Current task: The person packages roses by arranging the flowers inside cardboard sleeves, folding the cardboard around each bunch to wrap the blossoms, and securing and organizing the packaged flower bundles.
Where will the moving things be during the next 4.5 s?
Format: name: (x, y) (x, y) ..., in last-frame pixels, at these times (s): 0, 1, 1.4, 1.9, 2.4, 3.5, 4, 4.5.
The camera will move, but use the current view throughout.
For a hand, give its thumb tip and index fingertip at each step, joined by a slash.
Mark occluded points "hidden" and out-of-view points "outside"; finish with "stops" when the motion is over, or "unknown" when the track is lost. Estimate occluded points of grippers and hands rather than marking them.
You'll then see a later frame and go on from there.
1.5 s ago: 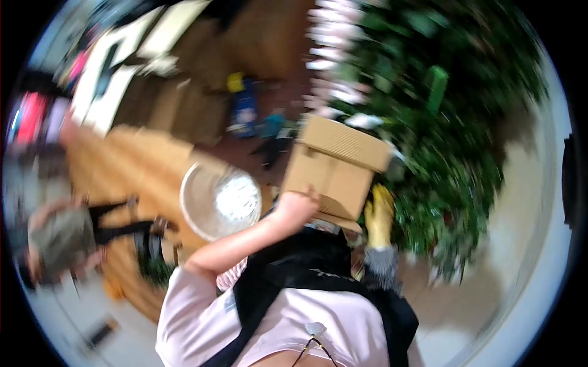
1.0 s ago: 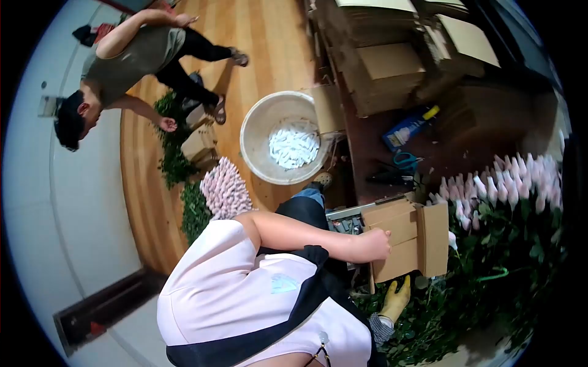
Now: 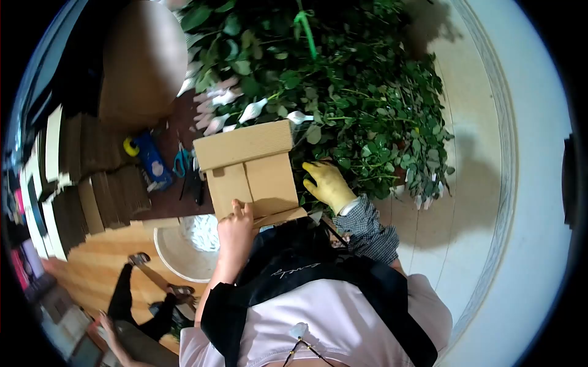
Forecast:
pink long-stemmed rose: hidden (297, 209) (297, 203) (288, 207) (285, 214) hidden hidden hidden
pink long-stemmed rose: (345, 119) (345, 119) (348, 118) (303, 168) (293, 194) hidden hidden hidden
white mesh bud sleeve: (300, 117) (300, 117) (298, 118) (239, 177) (241, 203) hidden hidden hidden
left hand: (252, 228)/(245, 211) (229, 203)/(236, 200) (245, 224)/(245, 212) (244, 222)/(241, 212) (242, 225)/(245, 210) (241, 213)/(240, 201) (243, 212)/(233, 184) (240, 210)/(232, 184)
right hand: (307, 180)/(307, 162) (319, 189)/(316, 191) (354, 134)/(351, 113) (345, 159)/(334, 157) (309, 193)/(299, 182) (320, 182)/(314, 179) (330, 152)/(324, 137) (350, 105)/(349, 104)

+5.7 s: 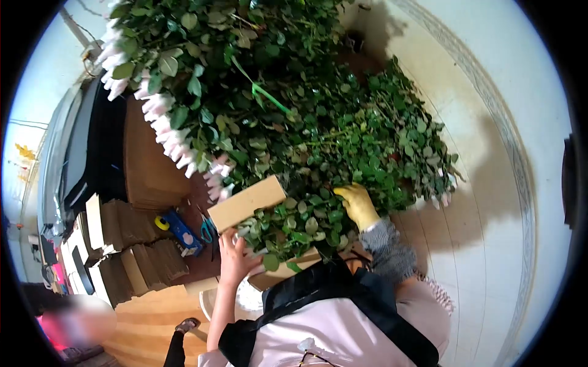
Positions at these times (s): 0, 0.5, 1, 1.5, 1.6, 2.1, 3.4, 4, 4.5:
pink long-stemmed rose: hidden hidden hidden outside (206, 1) (281, 205) (263, 213) stops
white mesh bud sleeve: hidden hidden hidden hidden hidden hidden (242, 252) (242, 252) (193, 267)
white mesh bud sleeve: hidden hidden hidden hidden hidden (260, 267) (244, 265) (197, 271) hidden
white mesh bud sleeve: hidden hidden hidden (123, 83) (116, 88) (241, 228) stops
left hand: (256, 257)/(243, 243) (261, 257)/(248, 238) (261, 258)/(248, 238) (262, 256)/(246, 239) (261, 257)/(245, 239) (260, 257)/(244, 241) (250, 260)/(239, 260) (205, 260)/(209, 266) (195, 263)/(197, 263)
right hand: (345, 199)/(337, 188) (340, 175)/(336, 160) outside outside outside (324, 209)/(318, 199) (272, 247)/(277, 243) stops

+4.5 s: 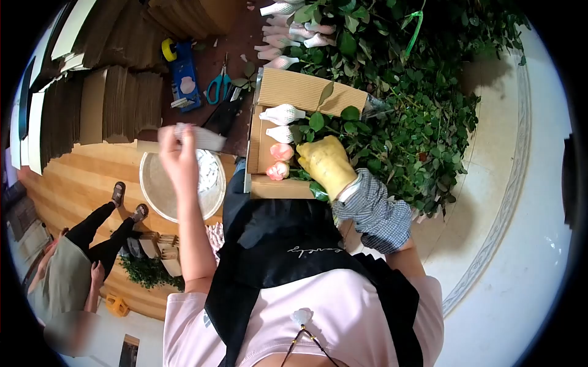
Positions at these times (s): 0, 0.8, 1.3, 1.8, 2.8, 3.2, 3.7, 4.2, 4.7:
pink long-stemmed rose: (315, 157) (312, 159) (311, 158) (310, 158) (308, 160) (304, 164) stops
white mesh bud sleeve: (280, 134) (263, 133) hidden hidden hidden hidden hidden hidden hidden
left hand: (200, 130)/(201, 131) (229, 127)/(232, 131) (284, 128)/(271, 123) (255, 137)/(247, 134) (256, 154)/(253, 152) (258, 157)/(260, 152) (265, 142)/(262, 133) (258, 143)/(256, 129) (280, 175)/(283, 157)
right hand: (301, 160)/(307, 157) (305, 139)/(306, 140) (322, 127)/(324, 129) (323, 122)/(313, 123) (293, 165)/(294, 150) (290, 179)/(291, 151) (288, 179)/(293, 152) (289, 178)/(292, 153) (293, 152)/(297, 146)

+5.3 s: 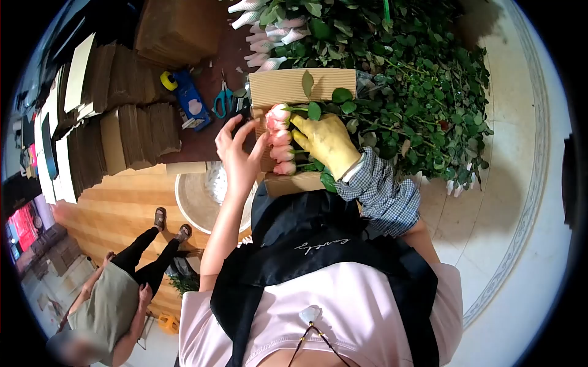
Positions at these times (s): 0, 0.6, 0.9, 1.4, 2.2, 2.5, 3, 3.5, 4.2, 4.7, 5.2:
small cardboard divider: hidden hidden hidden (111, 142) (114, 133) (113, 151) (287, 140) (285, 134) (284, 139) (279, 122) (286, 121)
left hand: (270, 139)/(261, 125) (287, 133)/(275, 122) (279, 131)/(267, 120) (287, 163)/(284, 154) (126, 145)/(105, 138) (110, 165)/(103, 155) (280, 143)/(266, 133) (298, 166)/(293, 124) (296, 164)/(290, 125) (286, 155)/(286, 126) (286, 166)/(289, 137)
right hand: (296, 134)/(300, 127) (297, 125)/(285, 105) (298, 125)/(287, 106) (300, 140)/(303, 142) (298, 159)/(292, 134) (299, 158)/(294, 135) (298, 138)/(297, 129) (298, 184)/(292, 162) (303, 192)/(309, 187) (297, 139)/(307, 129) (301, 96)/(294, 75)

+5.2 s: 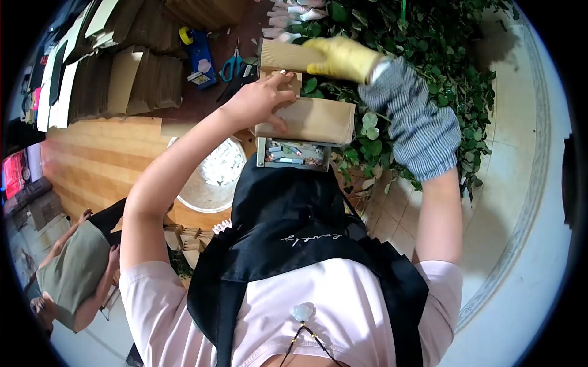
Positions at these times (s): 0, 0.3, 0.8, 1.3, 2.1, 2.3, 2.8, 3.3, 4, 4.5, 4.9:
corrugated cardboard sleeve: (306, 94) (305, 103) (310, 103) (303, 105) (307, 103) (301, 105) (303, 104) (307, 107) (305, 105) (301, 107) (301, 108)
black stapler: (241, 81) (241, 81) (241, 81) (244, 84) (249, 138) (237, 151) (242, 140) (248, 88) (364, 124) (356, 137) (353, 136)
left hand: (282, 129)/(291, 101) (284, 122)/(261, 75) (280, 124)/(272, 102) (248, 100)/(235, 86) (246, 157)/(238, 134) (224, 164)/(224, 138) (221, 146)/(227, 130) (244, 81)/(251, 96) (319, 141)/(327, 94) (314, 125)/(319, 114) (323, 134)/(333, 118)
right hand: (310, 65)/(307, 46) (310, 105)/(308, 96) (298, 111)/(290, 83) (292, 117)/(280, 100) (291, 114)/(280, 97) (291, 115)/(279, 97) (292, 115)/(281, 99) (291, 108)/(279, 96) (348, 140)/(351, 141) (358, 153)/(356, 159) (352, 153)/(348, 157)

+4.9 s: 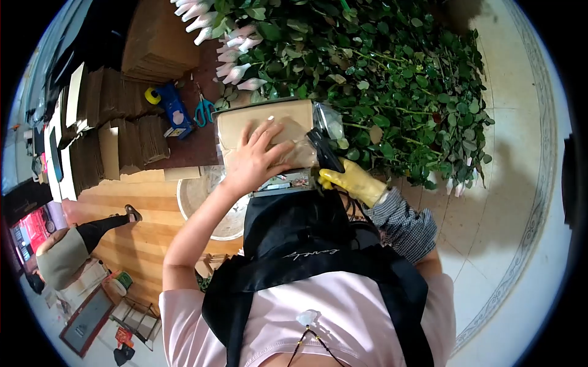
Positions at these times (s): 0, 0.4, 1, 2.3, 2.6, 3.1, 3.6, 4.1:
black stapler: (325, 151) (398, 153) (201, 173) (201, 151) stops
strip of clear tape: hidden hidden hidden hidden hidden (185, 135) (199, 81) (326, 144)
left hand: (285, 163)/(290, 145) (336, 141)/(336, 137) (217, 186)/(198, 174) (194, 190)/(189, 182) (183, 177)/(180, 169) (183, 135)/(190, 137) (209, 92)/(221, 90) (325, 136)/(327, 94)
right hand: (323, 172)/(324, 175) (385, 170)/(377, 155) (201, 190)/(192, 171) (243, 161)/(257, 168) (158, 116)/(172, 108) (186, 183)/(192, 184) (259, 171)/(260, 173) (337, 169)/(327, 176)

